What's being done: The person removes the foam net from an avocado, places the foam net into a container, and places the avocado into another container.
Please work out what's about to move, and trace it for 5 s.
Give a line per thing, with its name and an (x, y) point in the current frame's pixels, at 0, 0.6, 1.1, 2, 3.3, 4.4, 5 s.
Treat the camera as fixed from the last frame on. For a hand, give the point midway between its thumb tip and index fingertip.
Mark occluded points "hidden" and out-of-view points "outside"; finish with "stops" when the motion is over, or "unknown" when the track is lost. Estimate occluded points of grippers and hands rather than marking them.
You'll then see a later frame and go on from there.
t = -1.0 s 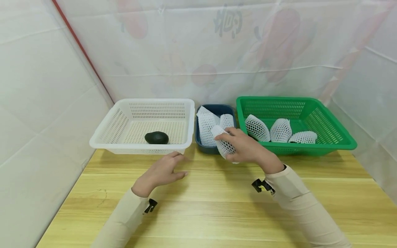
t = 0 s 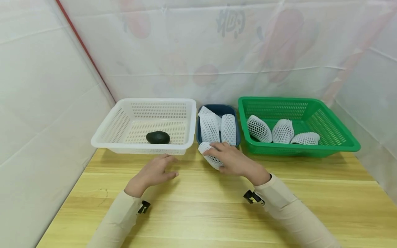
dark green avocado: (213, 157) (209, 163) (206, 163) (208, 161) (212, 162) (210, 164) (207, 164)
white foam net: (212, 156) (208, 162) (207, 163) (209, 161) (214, 162) stops
left hand: (179, 170) (176, 171) (178, 171) (186, 169) (198, 161) (197, 168) (200, 166)
right hand: (215, 163) (213, 170) (216, 169) (224, 162) (228, 162) (228, 163) (232, 164)

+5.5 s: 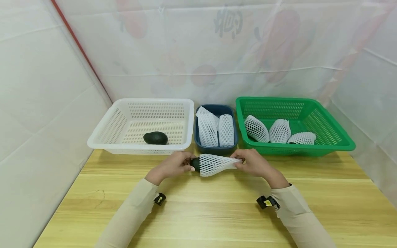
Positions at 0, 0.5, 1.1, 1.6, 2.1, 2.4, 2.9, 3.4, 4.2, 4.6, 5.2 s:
dark green avocado: (203, 165) (203, 165) (201, 162) (203, 164) (202, 165) (199, 164) (191, 166) (191, 165) (187, 159) (185, 153) (178, 142)
white foam net: (216, 165) (217, 165) (217, 162) (214, 164) (214, 165) (216, 165) (226, 163) (226, 162) (228, 141) (226, 130) (223, 126)
left hand: (198, 167) (196, 166) (202, 164) (205, 166) (204, 167) (203, 166) (194, 168) (193, 167) (188, 161) (186, 155) (178, 143)
right hand: (236, 164) (237, 164) (229, 160) (219, 164) (220, 164) (223, 163) (234, 162) (234, 161) (235, 139) (235, 126) (232, 117)

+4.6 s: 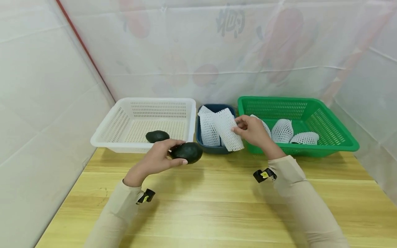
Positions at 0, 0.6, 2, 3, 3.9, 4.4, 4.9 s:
dark green avocado: (187, 152) (180, 141) (172, 134) (172, 129) stops
white foam net: (228, 130) (225, 126) (216, 125) (215, 124) (215, 129) stops
left hand: (187, 154) (180, 142) (173, 133) (177, 138) (201, 141) (208, 144) (214, 147)
right hand: (237, 126) (234, 116) (213, 133) (209, 142) (229, 138) (240, 132) (249, 124)

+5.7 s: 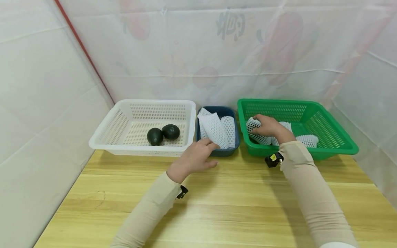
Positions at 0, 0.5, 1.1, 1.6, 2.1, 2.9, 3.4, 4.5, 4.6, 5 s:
left hand: (221, 157) (226, 165) (229, 171) (228, 173) (228, 174) (225, 167) (225, 164) (211, 166) (210, 166) (205, 167)
right hand: (256, 124) (259, 126) (261, 125) (262, 130) (262, 129) (263, 123) stops

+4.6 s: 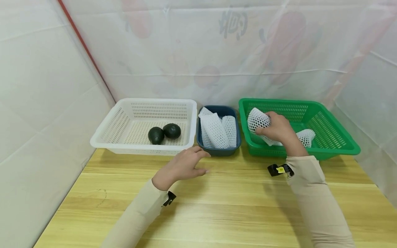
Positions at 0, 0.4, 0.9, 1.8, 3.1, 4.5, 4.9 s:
dark green avocado: (260, 123) (258, 125) (252, 126) (235, 138) (219, 163) stops
white foam net: (259, 123) (258, 124) (252, 125) (235, 137) (219, 162) stops
left hand: (211, 166) (206, 167) (201, 169) (190, 167) (178, 168) (182, 169) (194, 168)
right hand: (265, 122) (264, 123) (258, 124) (239, 138) (223, 163) (225, 164) (229, 164)

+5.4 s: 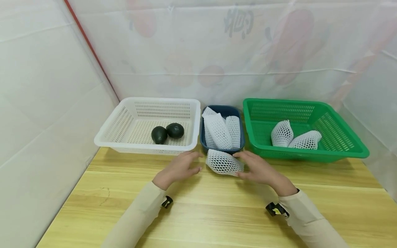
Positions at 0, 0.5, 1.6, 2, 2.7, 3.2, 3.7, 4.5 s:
dark green avocado: (222, 163) (222, 162) (222, 164) (221, 163) (220, 165) (216, 163) stops
left hand: (205, 163) (208, 159) (214, 169) (214, 169) (212, 169) (213, 164) stops

